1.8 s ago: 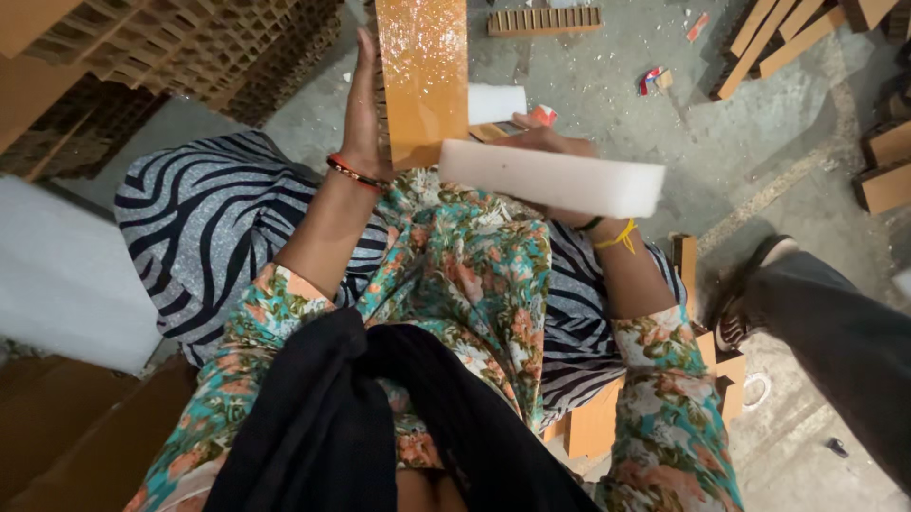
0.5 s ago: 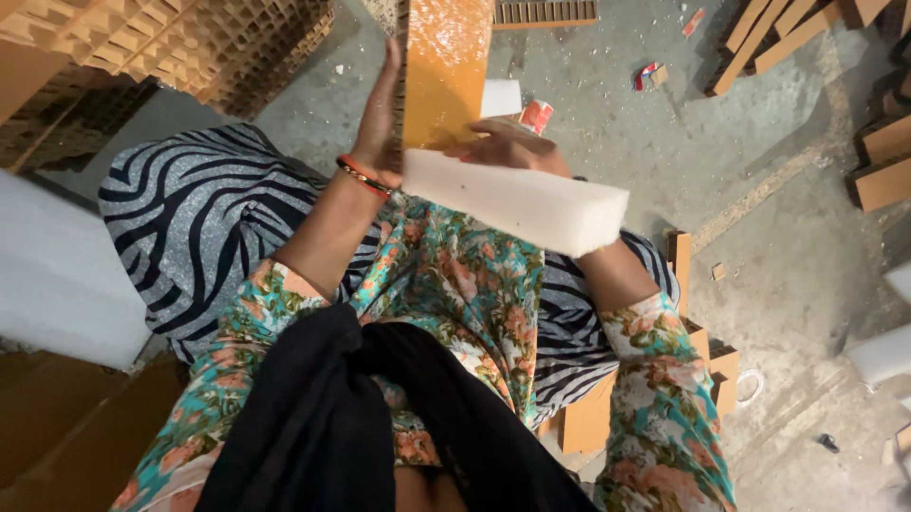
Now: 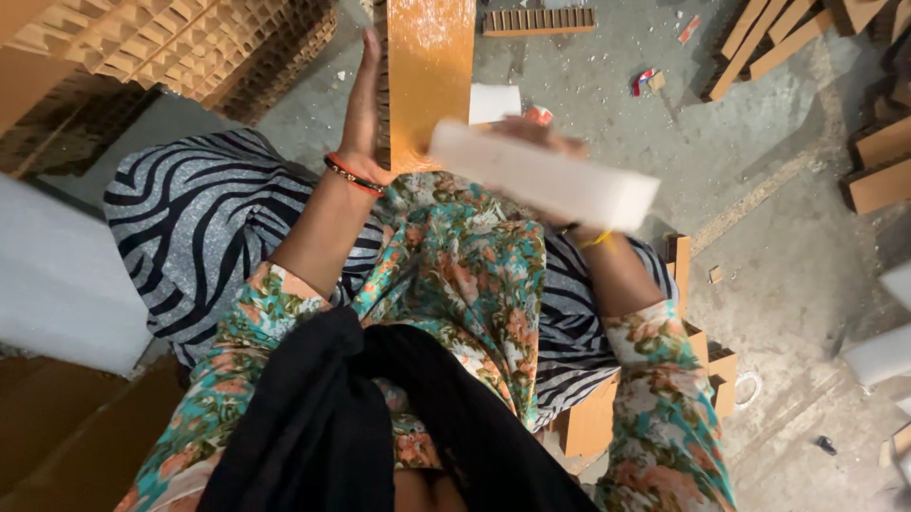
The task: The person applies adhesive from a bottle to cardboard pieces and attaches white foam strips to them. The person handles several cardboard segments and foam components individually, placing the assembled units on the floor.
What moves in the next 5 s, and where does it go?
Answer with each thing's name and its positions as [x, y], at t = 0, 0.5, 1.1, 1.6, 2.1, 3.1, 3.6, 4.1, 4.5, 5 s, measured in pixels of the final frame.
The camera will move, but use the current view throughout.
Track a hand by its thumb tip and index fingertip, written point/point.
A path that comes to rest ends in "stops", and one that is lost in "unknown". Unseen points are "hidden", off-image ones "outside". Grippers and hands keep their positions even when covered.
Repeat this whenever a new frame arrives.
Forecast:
white foam block: [544, 176] [664, 46] [582, 25] [552, 51] [545, 45] stops
honeycomb cardboard block: [430, 78] [415, 79] [409, 69] [423, 80] [421, 86] hidden hidden hidden hidden hidden
long honeycomb cardboard block: hidden hidden hidden hidden hidden hidden hidden [642, 244] [656, 167] [656, 167]
left hand: [366, 42]/[435, 39] [349, 37]/[424, 31] [349, 40]/[412, 37] [355, 51]/[435, 52] [375, 119]/[452, 94] [471, 237]/[475, 212] [474, 229]/[486, 209] [473, 236]/[484, 222] [484, 232]/[492, 220] [485, 240]/[491, 228]
right hand: [498, 170]/[505, 127] [588, 49]/[604, 34] [548, 58]/[568, 38] [562, 98]/[585, 55] [459, 229]/[565, 136] unknown

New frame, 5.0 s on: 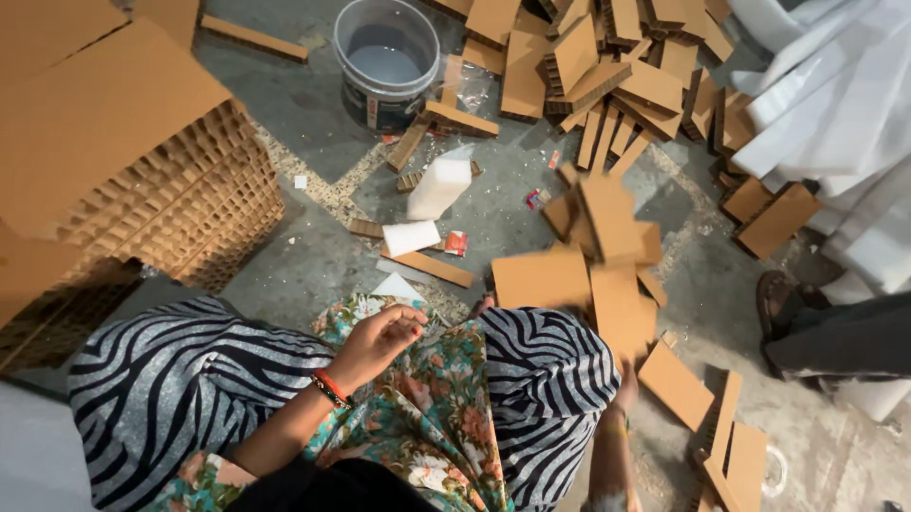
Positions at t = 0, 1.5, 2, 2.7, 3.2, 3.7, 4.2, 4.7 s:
honeycomb cardboard block: [746, 466] [746, 466] [746, 466] [746, 466] [746, 466] [746, 466] [750, 468] [833, 417]
honeycomb cardboard block: hidden hidden [614, 439] [614, 439] [631, 381] [640, 364] [627, 364] [627, 364]
narrow cardboard strip: [723, 427] [723, 427] [723, 427] [702, 427] [705, 420] stops
left hand: [418, 333]/[423, 324] [402, 327]/[408, 319] [402, 323]/[409, 315] [407, 310]/[412, 305] [408, 315]/[415, 311] [408, 311]/[414, 308] [412, 299]/[415, 297] [421, 304]/[424, 298]
right hand: [596, 374]/[620, 354] [577, 400]/[590, 385] [581, 420]/[589, 414] [649, 452]/[667, 461] [625, 411]/[614, 406] [630, 383]/[652, 375] [739, 507]/outside [785, 412]/[787, 414]

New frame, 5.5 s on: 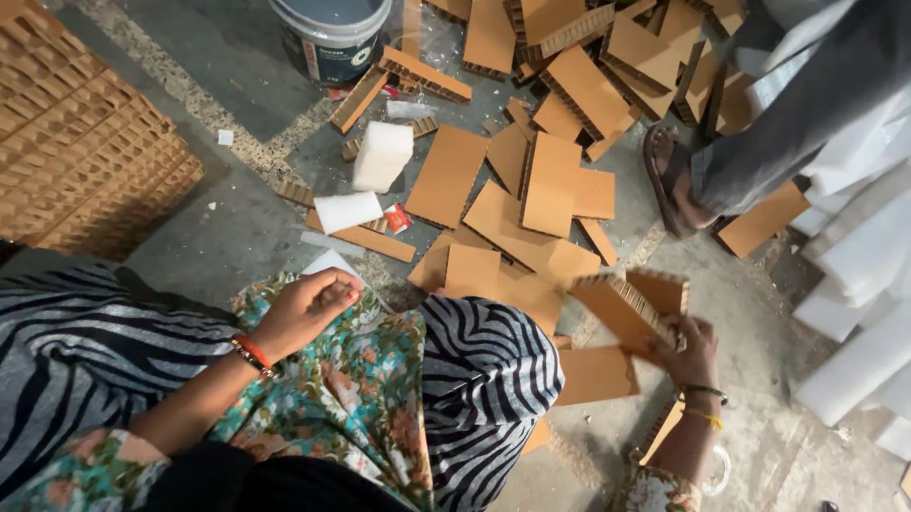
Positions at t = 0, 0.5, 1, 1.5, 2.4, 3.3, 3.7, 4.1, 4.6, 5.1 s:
white foam block: [382, 156] [382, 156] [379, 156] outside outside [279, 207] [332, 169] [321, 155] [357, 140] [296, 167]
honeycomb cardboard block: [623, 313] [415, 256] [281, 200] [305, 200] [300, 197] [308, 181] [337, 240] [298, 182] [326, 199] [307, 191]
left hand: [356, 295]/[360, 291] [353, 325]/[366, 270] [194, 172]/[264, 166] [211, 167]/[286, 174] [211, 172]/[258, 169] [224, 152]/[295, 156] [261, 174]/[337, 187] [203, 142]/[282, 145] [236, 157]/[310, 163] [219, 150]/[293, 156]
right hand: [643, 338]/[661, 319] [484, 249]/[478, 238] [373, 185]/[379, 149] outside outside [301, 226]/[309, 201] [344, 175]/[361, 156] [335, 183]/[339, 171] [366, 172]/[372, 149] [347, 203]/[347, 180]

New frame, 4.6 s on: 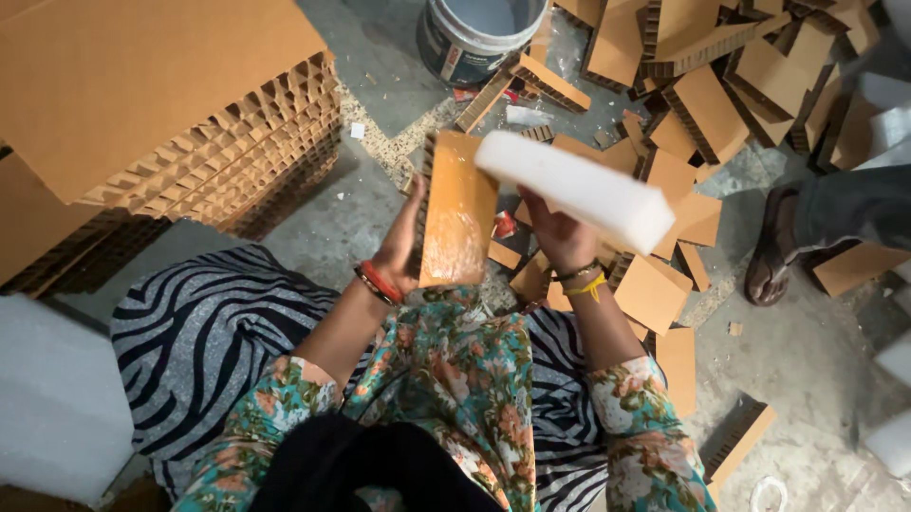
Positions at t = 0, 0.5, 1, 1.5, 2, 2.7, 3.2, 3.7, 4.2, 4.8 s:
white foam block: [575, 189] [547, 222] [531, 217] [638, 150] [588, 151] [588, 151] [588, 151] [588, 151] [692, 46] [604, 225]
honeycomb cardboard block: [458, 209] [442, 200] [410, 174] [424, 192] [417, 194] [565, 198] outside hidden hidden hidden
honeycomb cardboard block: [574, 148] [574, 148] [574, 148] [574, 148] [574, 148] [574, 148] [574, 148] [574, 148] [625, 105] [508, 215]
left hand: [410, 175]/[463, 181] [394, 167]/[450, 173] [361, 162]/[416, 152] [389, 186]/[429, 174] [364, 182]/[428, 170] [459, 232]/[486, 204] [447, 207]/[460, 205] [465, 209]/[478, 212] [570, 121]/[568, 128] [453, 191]/[503, 199]
right hand: [521, 196]/[529, 174] [508, 227]/[510, 205] [481, 239]/[491, 230] [588, 172]/[598, 165] [566, 232]/[615, 192] [589, 273]/[675, 221] [866, 11]/outside [684, 64]/[696, 50] [637, 97]/[632, 107] [537, 256]/[544, 233]

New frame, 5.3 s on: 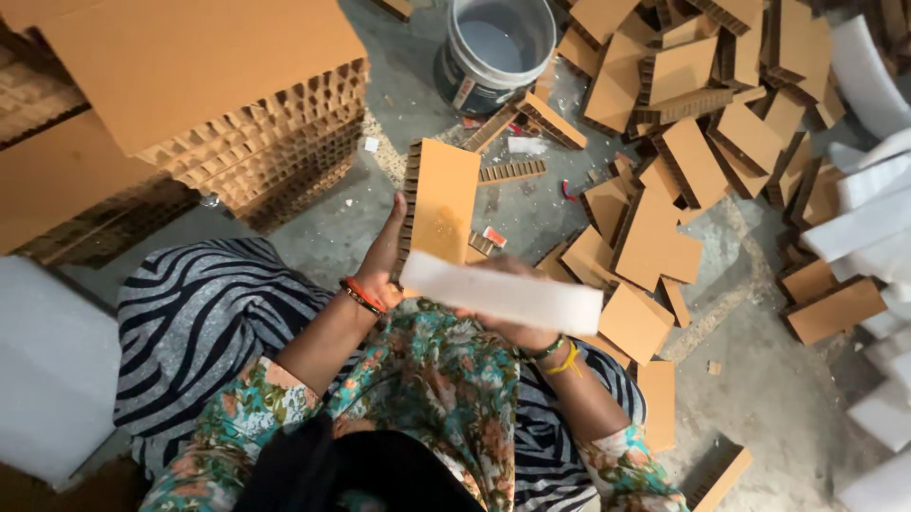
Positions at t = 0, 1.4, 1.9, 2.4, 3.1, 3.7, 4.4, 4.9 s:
white foam block: [501, 293] [513, 289] [567, 206] [501, 272] [548, 230] [538, 193] [566, 197] [566, 197]
honeycomb cardboard block: [441, 206] [435, 201] [458, 239] [452, 219] [453, 245] [414, 217] [422, 213] [572, 245]
left hand: [396, 196]/[449, 207] [395, 187]/[441, 192] [435, 221]/[462, 217] [412, 211]/[450, 216] [426, 209]/[467, 219] [376, 192]/[417, 194] [399, 231]/[449, 219] [470, 377]/[480, 335]
right hand: [470, 308]/[475, 270] [483, 299]/[487, 283] [515, 207]/[523, 201] [461, 295]/[466, 256] [498, 237]/[515, 213] [503, 215]/[510, 202] [469, 327]/[517, 253] [604, 316]/[672, 222]

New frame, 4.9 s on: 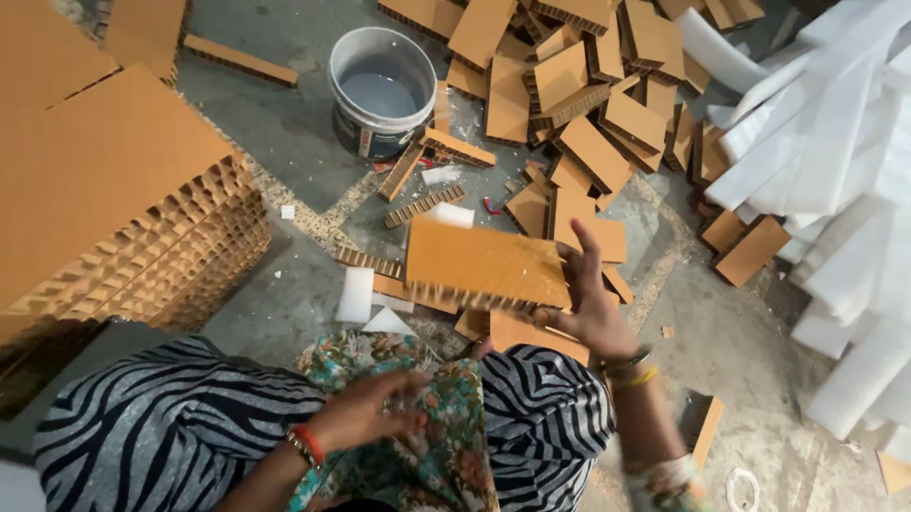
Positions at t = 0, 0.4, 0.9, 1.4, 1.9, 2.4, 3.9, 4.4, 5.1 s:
white foam block: [450, 215] [450, 215] [450, 215] [450, 215] [450, 215] [450, 215] [443, 119] [377, 53] [426, 90]
honeycomb cardboard block: [487, 265] [577, 81] hidden hidden hidden hidden hidden hidden hidden
honeycomb cardboard block: [576, 313] [576, 313] [576, 313] [582, 311] [574, 85] outside [327, 294] [340, 309] [308, 282]
left hand: [428, 415]/[430, 370] [424, 395]/[429, 371] [432, 388]/[437, 370] [435, 387]/[439, 371] [450, 368]/[442, 364] [457, 379]/[465, 376] [297, 288]/[337, 273] [325, 297]/[362, 311] [295, 276]/[339, 265]
right hand: [525, 324]/[564, 222] [606, 103]/[691, 55] [590, 219]/[627, 179] [580, 344]/[598, 286] [583, 122]/[572, 123] outside [435, 148]/[443, 134] [371, 70]/[401, 55] [437, 99]/[458, 89]

